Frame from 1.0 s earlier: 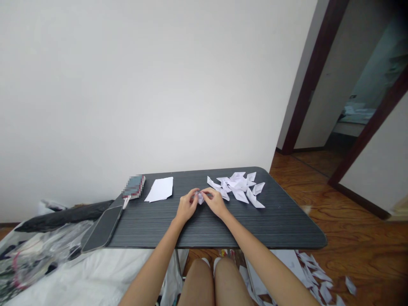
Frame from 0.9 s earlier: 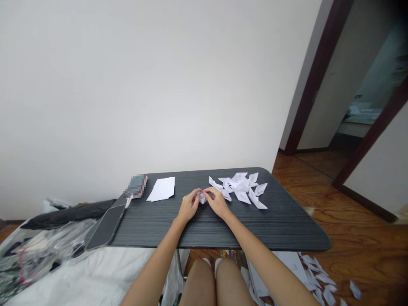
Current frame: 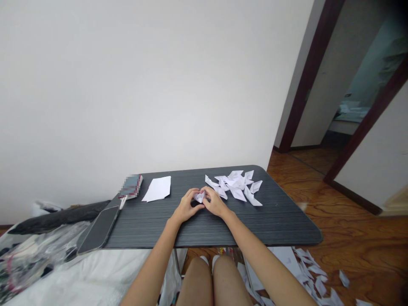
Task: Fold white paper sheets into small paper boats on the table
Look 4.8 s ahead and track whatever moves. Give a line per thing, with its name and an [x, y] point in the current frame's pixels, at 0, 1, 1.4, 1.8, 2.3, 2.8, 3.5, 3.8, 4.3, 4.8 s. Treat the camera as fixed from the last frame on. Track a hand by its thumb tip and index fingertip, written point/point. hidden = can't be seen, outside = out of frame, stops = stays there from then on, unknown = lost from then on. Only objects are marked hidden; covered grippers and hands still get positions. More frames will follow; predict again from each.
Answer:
left hand: [204, 205]/[203, 194] [200, 202]/[202, 200] [200, 200]/[203, 201] [200, 202]/[204, 203] [200, 197]/[202, 196] [201, 196]/[205, 197] [198, 190]/[199, 190] [195, 190]/[196, 192] [195, 191]/[196, 192] [194, 194]/[195, 194]

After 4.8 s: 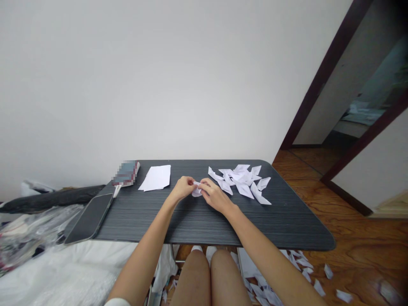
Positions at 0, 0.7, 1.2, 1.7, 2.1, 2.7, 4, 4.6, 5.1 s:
small white folded paper boat: [197, 189] [205, 179] [202, 182] [204, 185] [204, 183] [204, 182] [204, 179] stops
left hand: [197, 186]/[197, 187] [205, 188]/[205, 175] [198, 185]/[199, 183] [199, 188]/[205, 184] [198, 187]/[200, 186] [200, 186]/[205, 182] [201, 184]/[205, 182] [201, 185]/[205, 179] [201, 184]/[201, 174]
right hand: [203, 191]/[195, 189] [209, 180]/[206, 178] [208, 187]/[205, 184] [211, 188]/[208, 188] [211, 187]/[210, 188] [207, 188]/[205, 184] [208, 183]/[208, 184] [209, 183]/[208, 186] [209, 184]/[205, 180]

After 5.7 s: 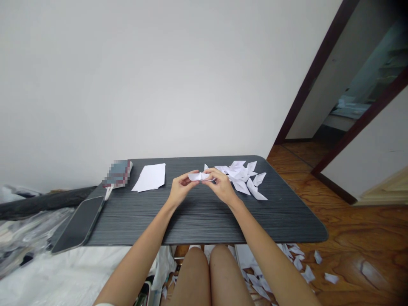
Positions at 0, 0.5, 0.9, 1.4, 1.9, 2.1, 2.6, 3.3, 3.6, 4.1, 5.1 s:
left hand: [199, 183]/[199, 172] [198, 182]/[199, 174] [198, 180]/[197, 174] [198, 179]/[198, 174] [200, 181]/[200, 185] [201, 182]/[200, 186] [193, 177]/[201, 189] [196, 183]/[196, 191] [192, 179]/[197, 180] [181, 174]/[182, 168] [161, 186]/[160, 183]
right hand: [203, 181]/[209, 185] [203, 182]/[208, 186] [203, 181]/[210, 183] [203, 179]/[211, 179] [203, 181]/[203, 184] [201, 184]/[201, 185] [205, 180]/[202, 185] [205, 180]/[202, 186] [206, 182]/[200, 177] [217, 175]/[213, 171] [210, 178]/[206, 182]

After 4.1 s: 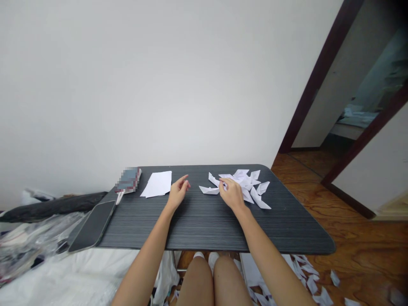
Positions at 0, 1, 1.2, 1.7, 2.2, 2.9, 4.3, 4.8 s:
white paper sheet: [157, 184] [157, 184] [156, 184] [156, 183] [171, 173] [202, 194] [209, 191] [208, 192]
left hand: [187, 181]/[188, 175] [168, 192]/[167, 189] [168, 192]/[167, 189] [167, 192]/[167, 189] [163, 176]/[167, 176] [201, 175]/[201, 175] [205, 180]/[205, 177] [205, 181]/[205, 176]
right hand: [221, 183]/[217, 179] [214, 186]/[210, 190] [213, 186]/[210, 190] [213, 187]/[210, 190] [211, 186]/[206, 184] [210, 184]/[207, 185] [214, 181]/[214, 180] [214, 181]/[214, 180]

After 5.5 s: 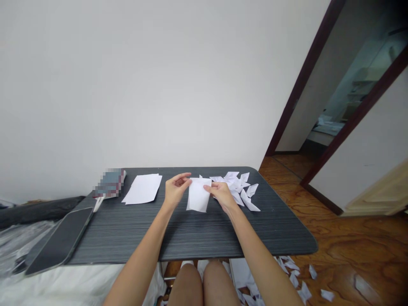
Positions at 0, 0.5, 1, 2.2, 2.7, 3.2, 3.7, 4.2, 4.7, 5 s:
white paper sheet: [198, 195] [190, 190] [190, 184] [197, 190] [189, 196] [204, 182] [199, 185] [202, 189] [203, 190] [201, 195]
left hand: [192, 181]/[191, 174] [183, 176]/[181, 170] [179, 175]/[177, 169] [196, 187]/[204, 182] [162, 170]/[165, 173] [194, 180]/[195, 182] [193, 181]/[193, 181] [193, 185]/[197, 182] [196, 187]/[196, 178] [195, 190]/[199, 182]
right hand: [204, 186]/[202, 186] [196, 198]/[198, 200] [193, 202]/[198, 175] [202, 187]/[200, 195] [200, 192]/[202, 202] [208, 181]/[207, 177] [205, 184]/[204, 178] [208, 188]/[202, 184] [211, 189]/[202, 185] [207, 188]/[200, 183]

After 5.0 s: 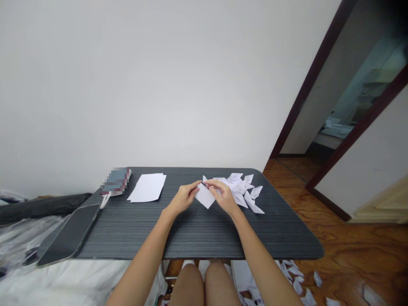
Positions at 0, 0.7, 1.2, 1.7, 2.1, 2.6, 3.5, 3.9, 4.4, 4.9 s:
white paper sheet: [205, 196] [205, 197] [206, 197] [204, 197] [202, 194] [192, 194] [208, 195] [210, 196] [207, 185] [207, 190]
left hand: [199, 190]/[203, 182] [202, 191]/[202, 187] [201, 190]/[202, 189] [201, 189]/[201, 192] [195, 185]/[195, 187] [185, 178]/[184, 190] [201, 190]/[205, 182] [203, 194]/[204, 191] [199, 189]/[201, 189] [199, 189]/[202, 187]
right hand: [211, 189]/[204, 183] [206, 188]/[207, 188] [207, 188]/[208, 188] [208, 185]/[206, 188] [204, 190]/[202, 193] [198, 196]/[200, 203] [208, 185]/[205, 188] [207, 187]/[205, 190] [204, 191]/[205, 187] [209, 186]/[208, 187]

